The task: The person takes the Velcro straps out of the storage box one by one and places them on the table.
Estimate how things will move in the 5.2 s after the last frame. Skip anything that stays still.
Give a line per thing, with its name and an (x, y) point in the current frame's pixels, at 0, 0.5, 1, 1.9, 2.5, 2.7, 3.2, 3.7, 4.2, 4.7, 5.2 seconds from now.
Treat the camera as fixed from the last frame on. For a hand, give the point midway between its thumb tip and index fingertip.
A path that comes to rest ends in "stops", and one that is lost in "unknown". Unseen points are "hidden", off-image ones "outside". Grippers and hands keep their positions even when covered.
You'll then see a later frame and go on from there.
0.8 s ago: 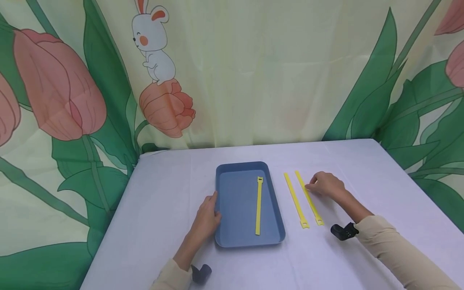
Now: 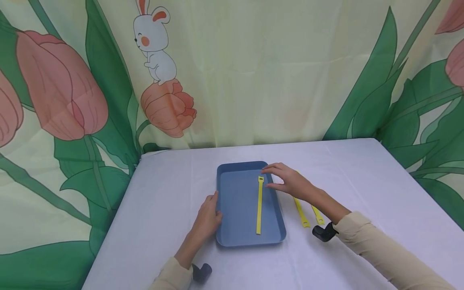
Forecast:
yellow Velcro strap: (260, 205) (260, 205) (260, 205) (254, 203) (254, 202) (253, 203) (255, 203) (253, 202) (250, 199) (252, 195) (264, 188)
right hand: (267, 182) (257, 198) (261, 204) (254, 206) (253, 206) (253, 207) (256, 207) (254, 205) (251, 202) (254, 197) (267, 191)

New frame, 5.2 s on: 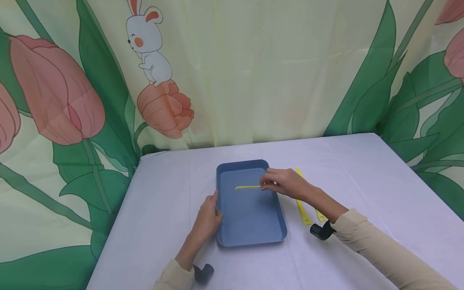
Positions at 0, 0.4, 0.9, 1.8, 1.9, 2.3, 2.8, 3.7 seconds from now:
yellow Velcro strap: (263, 187) (276, 183) (291, 180) (314, 183) (316, 184) (319, 187) (319, 189) hidden
right hand: (266, 190) (276, 185) (291, 180) (314, 179) (317, 180) (321, 183) (321, 185) unknown

